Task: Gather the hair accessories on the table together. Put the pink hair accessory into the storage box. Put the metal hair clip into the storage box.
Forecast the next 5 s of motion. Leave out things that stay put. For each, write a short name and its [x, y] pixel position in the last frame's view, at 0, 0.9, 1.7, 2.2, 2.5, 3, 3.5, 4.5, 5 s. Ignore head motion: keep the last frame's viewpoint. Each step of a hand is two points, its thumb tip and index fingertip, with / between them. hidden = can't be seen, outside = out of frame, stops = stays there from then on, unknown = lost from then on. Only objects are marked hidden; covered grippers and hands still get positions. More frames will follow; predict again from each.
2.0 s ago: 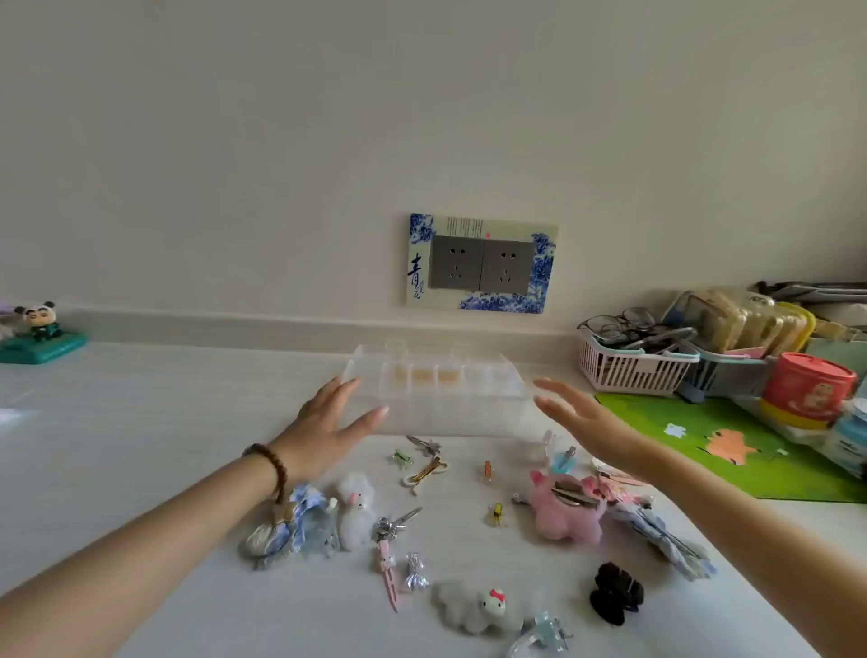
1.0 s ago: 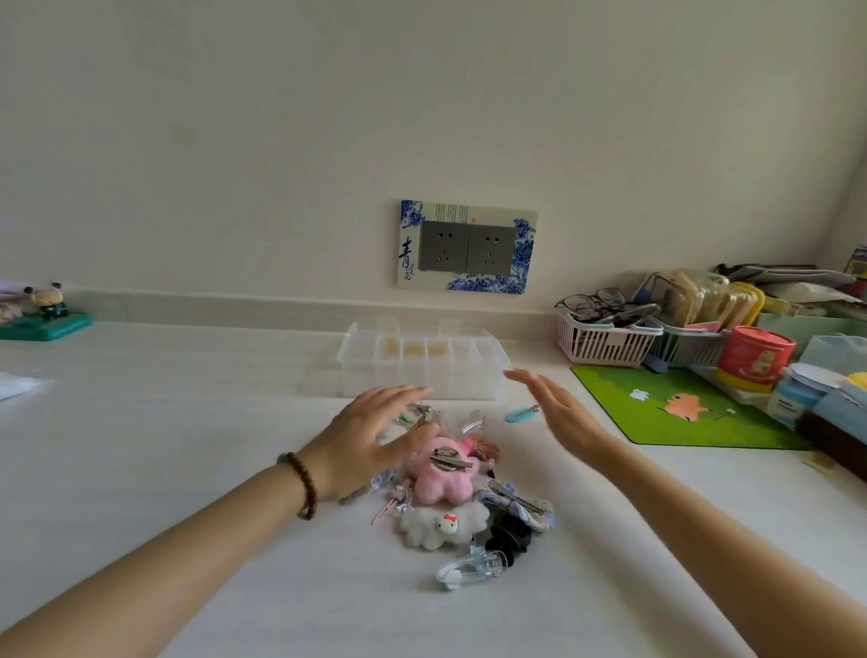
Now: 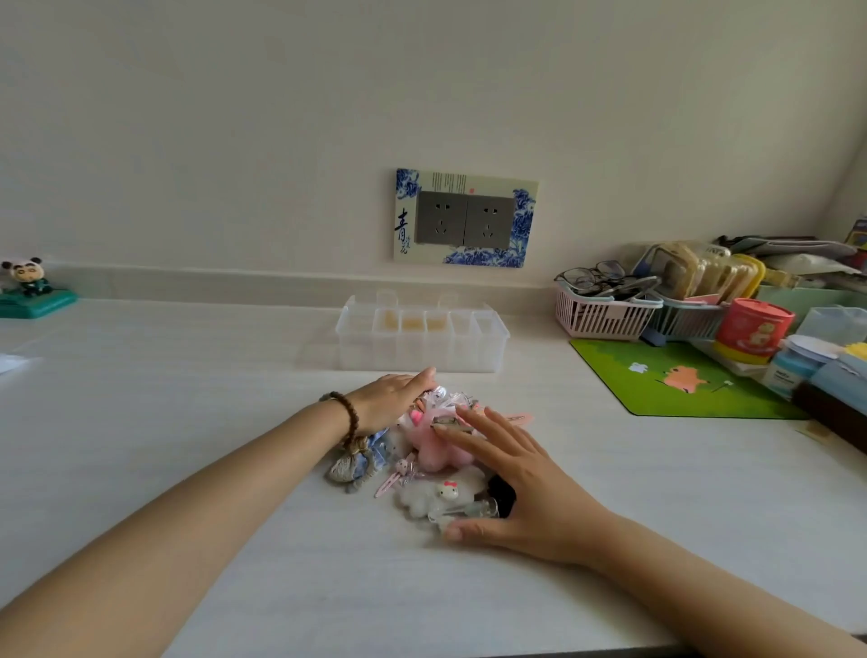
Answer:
pink plush hair clip: [436, 437] [437, 426] [363, 260] [364, 277] [345, 299] [341, 332] stops
blue plaid fabric bow with star: [359, 461] [368, 474] hidden hidden hidden hidden [362, 487] stops
small clear hair clip: [460, 403] [460, 403] [460, 403] [460, 403] [460, 403] [460, 403] [460, 403] [434, 370] [385, 326]
left hand: [434, 366]/[441, 382] [394, 382]/[422, 401] [355, 251]/[374, 287] [357, 317]/[346, 289] [361, 332]/[355, 292] [358, 329]/[366, 313] [362, 348]/[362, 308] [381, 351]/[389, 334] [358, 358]/[366, 361]
right hand: [445, 534]/[436, 423] [425, 443]/[432, 400] [374, 289]/[372, 259] [372, 271]/[377, 300] [347, 298]/[365, 319] [373, 298]/[365, 303] [418, 322]/[410, 318] [440, 361]/[441, 357] [395, 316]/[395, 306]

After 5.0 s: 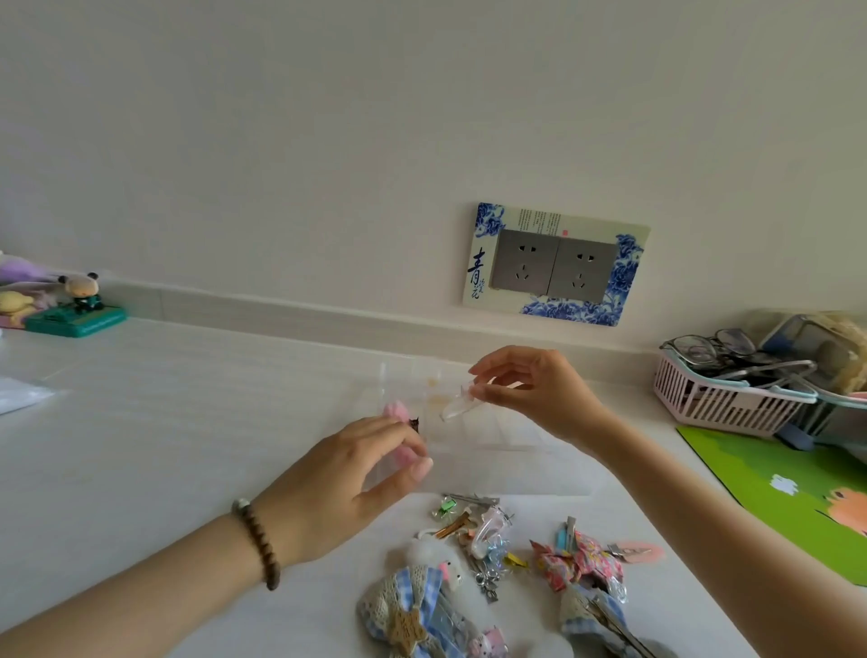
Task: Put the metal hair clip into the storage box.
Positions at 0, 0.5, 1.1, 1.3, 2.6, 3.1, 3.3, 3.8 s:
silver metal hair clip: [471, 499] [471, 499] [471, 499] [471, 499] [478, 501] [491, 491] [491, 429] [468, 429]
small clear hair clip: [459, 406] [435, 417] hidden hidden hidden hidden hidden hidden
left hand: [427, 466]/[432, 457] [418, 433]/[417, 419] [415, 407]/[416, 376] [413, 409]/[414, 375] [480, 520]/[473, 499] [471, 522]/[471, 514] [469, 519]/[469, 510] [432, 434]/[438, 420]
right hand: [471, 392]/[472, 377] [458, 394]/[448, 382] [496, 529]/[488, 519] [503, 527]/[502, 511] [489, 507]/[475, 484] [512, 493]/[505, 486] [515, 417]/[507, 419] [474, 404]/[466, 404]

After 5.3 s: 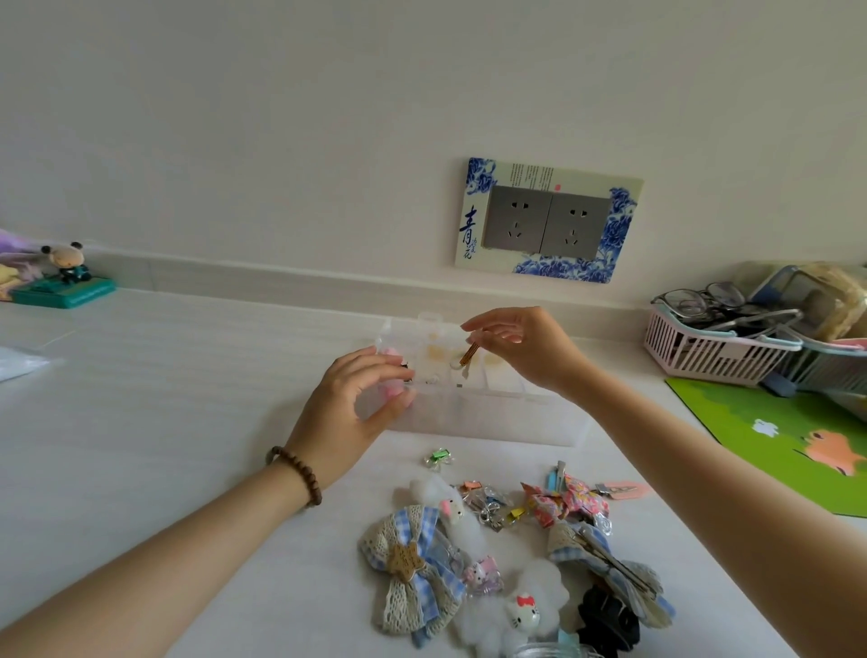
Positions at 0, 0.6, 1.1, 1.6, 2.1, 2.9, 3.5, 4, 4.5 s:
gold metal hair clip: [466, 360] [463, 407] stops
small green clip: [439, 457] [439, 457] [447, 462] [494, 361] hidden hidden hidden hidden hidden
small blue clip: [493, 503] hidden hidden hidden hidden [491, 485] [500, 459] [506, 439] [506, 439]
left hand: [415, 395]/[416, 371] [421, 396]/[430, 375] [410, 384]/[428, 383] [423, 399]/[426, 397] [455, 422]/[457, 406] [480, 491]/[484, 479] [481, 489]/[482, 477] [484, 483]/[487, 479] [457, 422]/[466, 371]
right hand: [473, 334]/[462, 329] [456, 440]/[442, 431] [444, 468]/[452, 459] [494, 367]/[502, 365] [499, 475]/[486, 456] [500, 497]/[498, 461] [510, 435]/[504, 422] [517, 525]/[516, 516] [509, 527]/[514, 513]

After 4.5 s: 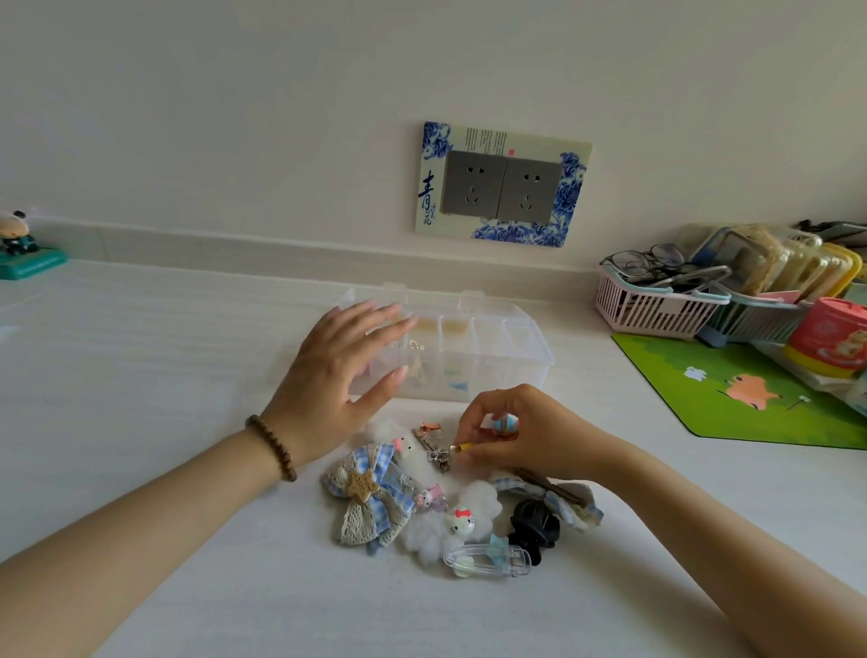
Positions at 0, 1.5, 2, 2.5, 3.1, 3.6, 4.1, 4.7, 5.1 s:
ornate silver metal hair clip: [436, 452] [436, 452] [432, 449] [449, 444] [451, 437] [436, 380] [415, 342] [415, 342] hidden
small orange clip: [431, 426] [458, 329] hidden hidden hidden hidden hidden hidden hidden
left hand: [404, 365]/[414, 320] [395, 376]/[411, 335] [368, 351]/[382, 317] [364, 349]/[383, 327] [374, 351]/[387, 331] [434, 376]/[417, 375] [384, 322]/[390, 319] [366, 356]/[375, 321] [391, 369]/[404, 334]
right hand: [453, 456]/[459, 445] [455, 331]/[455, 329] [428, 455]/[442, 438] [440, 448]/[453, 426] [450, 452]/[451, 432] [437, 396]/[445, 366] [405, 317]/[402, 297] [426, 331]/[421, 331] [489, 409]/[512, 423]

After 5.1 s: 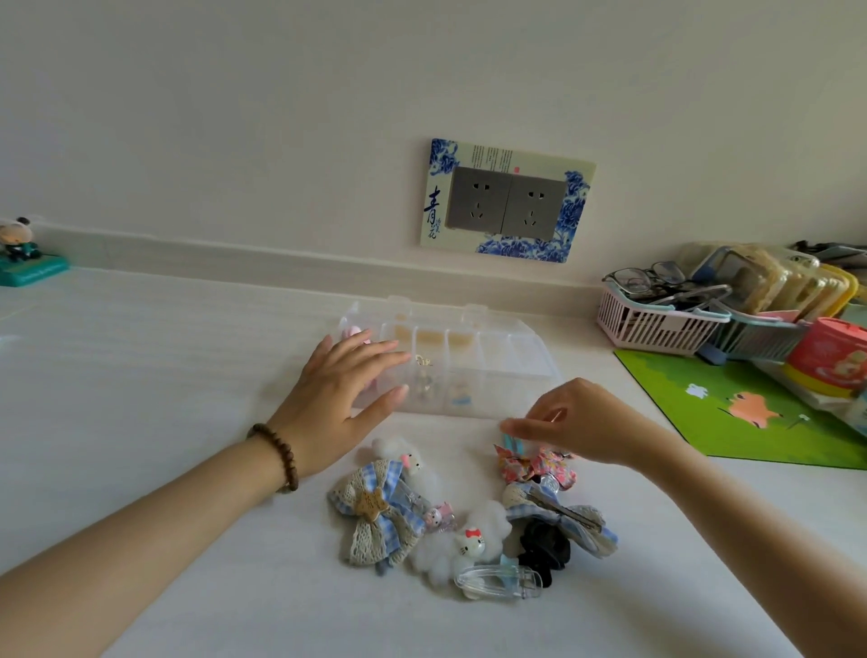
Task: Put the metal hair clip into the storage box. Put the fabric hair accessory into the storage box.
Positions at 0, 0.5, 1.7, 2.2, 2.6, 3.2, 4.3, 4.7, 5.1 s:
pink floral fabric bow: [535, 467] [535, 467] [535, 467] [535, 467] [535, 467] [535, 467] [415, 332] [398, 331] [389, 342]
blue hair clip: [513, 442] [464, 444] [424, 387] stops
peach hair clip: hidden hidden [580, 456] [560, 405] [450, 336] hidden hidden hidden hidden
left hand: [402, 387]/[414, 350] [397, 383]/[412, 353] [579, 445]/[581, 427] [551, 408]/[550, 405] [404, 334]/[411, 323] [416, 386]/[423, 362] [367, 360]/[377, 336] [370, 367]/[380, 339] [372, 367]/[379, 340]
right hand: [498, 427]/[521, 441] [445, 448]/[454, 431] [581, 456]/[580, 444] [554, 402]/[560, 394] [453, 314]/[454, 310] [516, 447]/[502, 436] [408, 318]/[428, 320] [392, 323]/[411, 325] [402, 310]/[397, 357]

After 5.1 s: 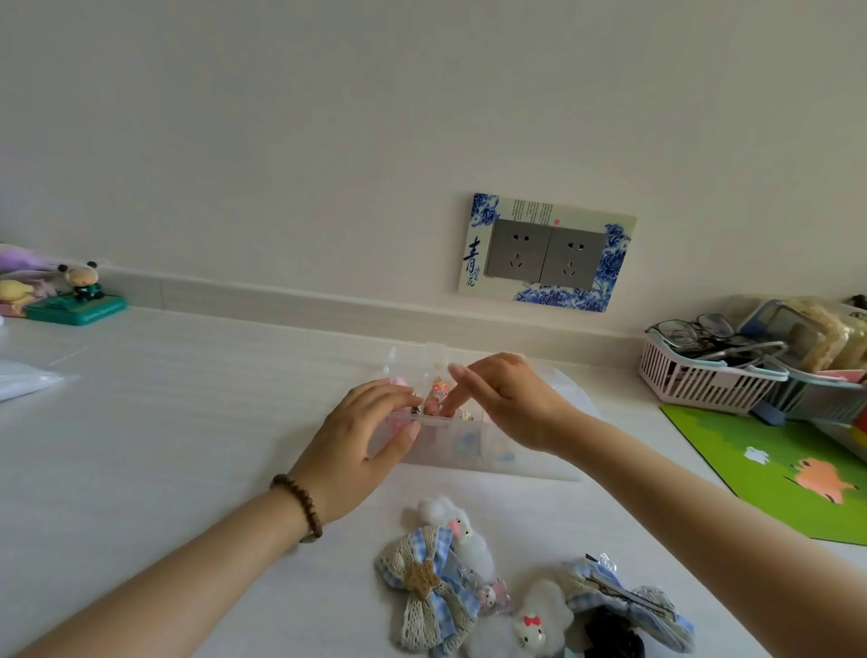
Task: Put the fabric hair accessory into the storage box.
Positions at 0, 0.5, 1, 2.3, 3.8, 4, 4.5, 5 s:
blue plaid fabric bow with star: [427, 587] [427, 587] [427, 587] [427, 587] [427, 587] [427, 587] [413, 574] [475, 440]
blue plaid fabric bow with metal clasp: [627, 601] [627, 601] [629, 596] [545, 385] [560, 447] [560, 447] [560, 447] hidden
left hand: [421, 426]/[424, 394] [486, 489]/[498, 471] [605, 601]/[606, 575] [456, 402]/[462, 386] [495, 430]/[496, 416] [533, 565]/[527, 518] [448, 619]/[438, 547] [502, 466]/[488, 419]
right hand: [450, 366]/[442, 411] [544, 476]/[527, 478] [644, 643]/[627, 596] [528, 366]/[537, 351] [567, 410]/[540, 437] [567, 553]/[552, 551] [498, 561]/[493, 548] [503, 453]/[513, 458]

